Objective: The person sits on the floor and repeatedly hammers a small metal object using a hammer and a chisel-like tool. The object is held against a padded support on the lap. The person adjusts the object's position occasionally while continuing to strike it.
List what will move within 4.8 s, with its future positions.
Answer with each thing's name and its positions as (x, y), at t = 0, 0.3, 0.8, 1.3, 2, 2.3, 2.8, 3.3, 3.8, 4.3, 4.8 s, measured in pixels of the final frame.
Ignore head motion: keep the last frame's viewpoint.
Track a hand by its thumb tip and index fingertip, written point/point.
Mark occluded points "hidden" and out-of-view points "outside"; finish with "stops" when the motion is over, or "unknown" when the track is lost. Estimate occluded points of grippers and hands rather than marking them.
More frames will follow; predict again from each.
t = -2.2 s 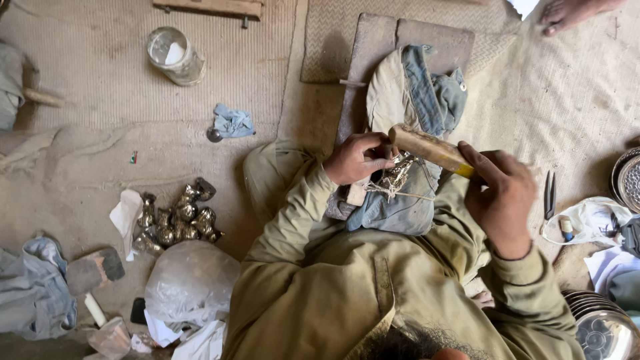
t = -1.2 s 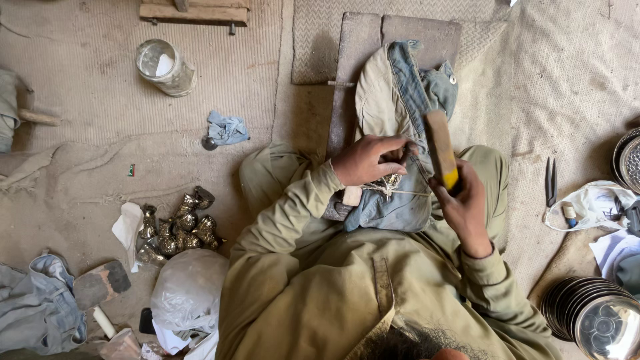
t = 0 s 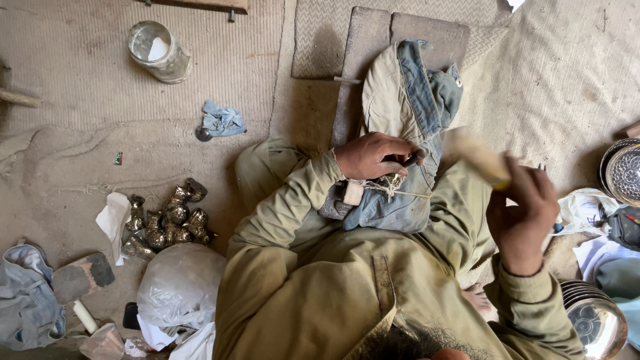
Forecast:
wooden mallet stick with yellow handle: (496, 175) (483, 166) (479, 159) (471, 163) (472, 154) (469, 155) (471, 155) (460, 159) (457, 161) (407, 151) (420, 156)
small dark metal chisel: (413, 157) (412, 153) (404, 155) (400, 155) (393, 156) (395, 154) (385, 158) (383, 156) (379, 158) (369, 141) (373, 142)
small engraved brass vessel: (394, 176) (394, 176) (394, 176) (394, 176) (394, 176) (394, 176) (394, 176) (394, 176) (394, 176) (386, 165) (386, 161)
left hand: (407, 177)/(425, 157) (405, 174)/(418, 155) (402, 174)/(413, 156) (402, 172)/(402, 161) (397, 172)/(390, 164) (395, 170)/(397, 160) (392, 173)/(389, 165) (390, 172)/(385, 164) (386, 171)/(383, 164) (376, 153)/(370, 135) (379, 157)/(384, 139)
right hand: (497, 180)/(511, 154) (499, 176)/(499, 149) (490, 176)/(488, 145) (486, 169)/(475, 140) (490, 165)/(475, 131) (489, 166)/(470, 132) (484, 166)/(467, 136) (482, 168)/(463, 139) (479, 171)/(461, 141) (395, 168)/(408, 154) (397, 173)/(407, 161)

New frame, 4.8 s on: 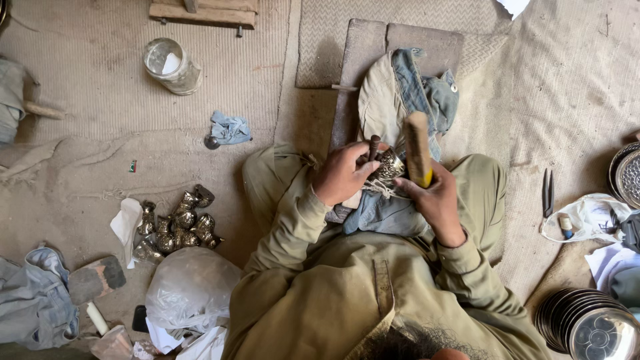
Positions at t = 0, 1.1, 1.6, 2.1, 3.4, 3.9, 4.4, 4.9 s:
wooden mallet stick with yellow handle: (420, 162) (440, 182) (466, 185) (463, 178) (454, 175) (443, 179) (440, 188) (411, 147)
small dark metal chisel: (373, 149) (386, 164) (390, 163) (391, 163) (381, 167) (377, 169) (372, 171) (356, 186)
left hand: (378, 163)/(383, 146) (393, 172)/(392, 156) (395, 171)/(395, 155) (393, 172)/(394, 158) (383, 173)/(386, 162) (379, 174)/(382, 165) (377, 172)/(379, 164) (367, 191)/(363, 176)
right hand: (397, 179)/(408, 168) (433, 202)/(442, 177) (475, 196)/(469, 166) (476, 187)/(470, 162) (469, 181)/(458, 153) (461, 189)/(450, 160) (457, 185)/(442, 161) (393, 168)/(403, 146)

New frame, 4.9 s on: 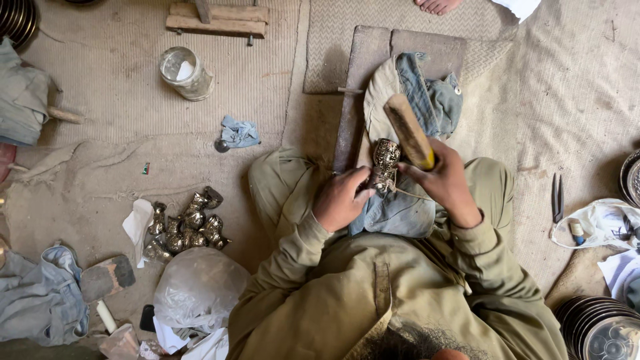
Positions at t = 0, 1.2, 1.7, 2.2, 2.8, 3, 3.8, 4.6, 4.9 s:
wooden mallet stick with yellow handle: (417, 147) (418, 168) (434, 161) (430, 173) (472, 158) (483, 155) (464, 159) (452, 168) (460, 159)
small dark metal chisel: (362, 186) hidden hidden (390, 160) stops
small engraved brass vessel: (384, 165) (386, 170) (391, 164) (394, 169) stops
left hand: (373, 190)/(369, 175) (366, 149)/(377, 135) (379, 149)/(378, 134) (397, 175)/(394, 153) (398, 178)/(400, 147) (398, 178)/(400, 148) (398, 177)/(400, 151) (393, 175)/(396, 145) (394, 178)/(399, 151)
right hand: (399, 168)/(409, 147) (410, 180)/(422, 171) (413, 171)/(429, 159) (440, 194)/(442, 163) (484, 179)/(475, 149) (484, 174)/(481, 145) (484, 166)/(482, 148) (472, 176)/(462, 148) (479, 169)/(475, 140)

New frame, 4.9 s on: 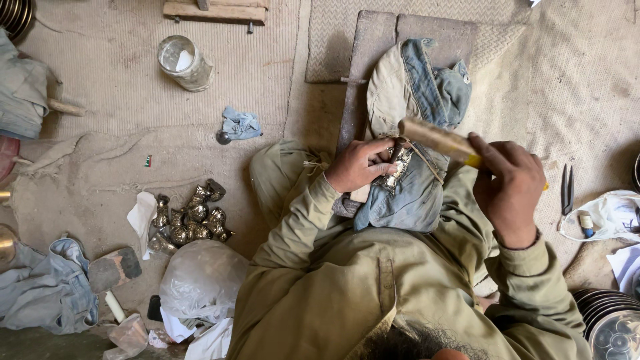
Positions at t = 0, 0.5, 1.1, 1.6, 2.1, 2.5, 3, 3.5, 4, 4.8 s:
wooden mallet stick with yellow handle: (464, 151) (463, 160) (487, 153) (479, 161) (478, 158) (461, 149) (404, 139) (429, 154) (435, 172) (440, 159)
small dark metal chisel: (395, 151) (393, 154) (406, 153) (406, 155) (406, 154) (392, 162) (375, 172) (376, 169) (378, 171) (378, 174)
small engraved brass vessel: (397, 164) (397, 164) (397, 164) (397, 164) (397, 164) (398, 162) (388, 168) (394, 173) (389, 178) (389, 178)
left hand: (396, 171)/(401, 143) (398, 170)/(401, 143) (406, 172)/(406, 145) (406, 172)/(409, 145) (405, 171)/(407, 144) (392, 155)/(392, 133) (380, 179)/(376, 155) (386, 177)/(384, 161) (389, 183)/(384, 166) (390, 185)/(383, 170)
right hand: (484, 161)/(480, 132) (481, 173)/(474, 146) (489, 172)/(490, 147) (493, 170)/(496, 149) (502, 169)/(494, 141) (444, 168)/(452, 143) (396, 164)/(411, 142) (410, 172)/(429, 152) (456, 179)/(438, 147) (463, 165)/(435, 141)

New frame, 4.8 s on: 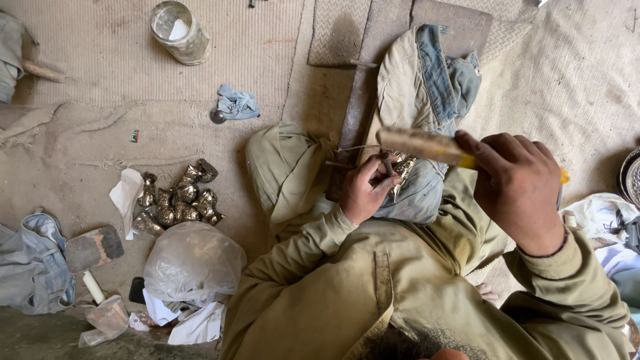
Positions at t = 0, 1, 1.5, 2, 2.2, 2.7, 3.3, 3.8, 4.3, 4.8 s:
wooden mallet stick with yellow handle: (460, 154) (463, 163) (465, 163) (466, 166) (467, 168) (467, 168) (479, 167) (424, 148) (434, 130) (432, 139)
small dark metal chisel: (387, 166) (390, 171) (391, 172) (393, 174) (393, 174) (393, 172) (393, 172) (379, 184) (382, 173) (390, 163)
small engraved brass vessel: (399, 169) (399, 169) (399, 169) (399, 169) (399, 169) (399, 169) (399, 169) (396, 172) (401, 155) (404, 148)
left hand: (399, 178)/(392, 162) (402, 182)/(396, 172) (403, 181)/(395, 174) (403, 182)/(396, 174) (404, 182)/(397, 173) (402, 183)/(399, 171) (402, 184)/(399, 170) (384, 198)/(379, 175) (389, 184)/(387, 169) (394, 171)/(392, 157)
right hand: (483, 161)/(458, 135) (488, 169)/(459, 141) (490, 167)/(462, 146) (490, 171)/(469, 145) (496, 174)/(469, 147) (491, 179)/(467, 150) (500, 176)/(486, 143) (412, 170)/(426, 155) (407, 154)/(423, 139) (414, 153)/(440, 136)

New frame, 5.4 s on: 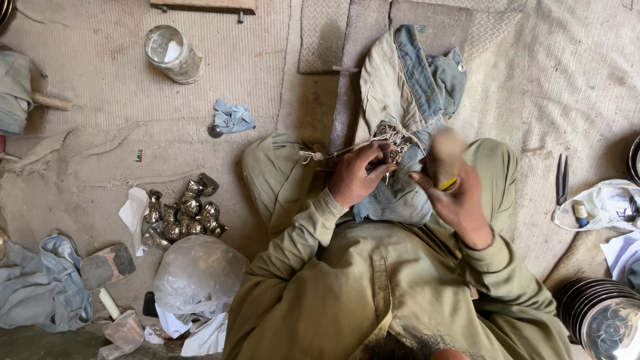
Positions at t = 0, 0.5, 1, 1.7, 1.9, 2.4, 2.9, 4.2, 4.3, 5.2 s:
wooden mallet stick with yellow handle: (446, 168) (456, 162) (464, 162) (463, 159) (489, 151) (511, 154) (464, 162) (467, 169) (475, 164) (461, 170)
left hand: (393, 167)/(392, 146) (396, 166)/(383, 157) (395, 166)/(389, 150) (396, 168)/(390, 150) (394, 169)/(389, 152) (397, 170)/(389, 154) stops
right hand: (411, 176)/(426, 168) (471, 167)/(464, 145) (480, 164)/(473, 148) (471, 163)/(472, 148) (473, 162)/(478, 147) (474, 161)/(480, 150) (479, 166)/(479, 151) (485, 173)/(483, 160) (482, 170)/(482, 159) (480, 177)/(475, 163)

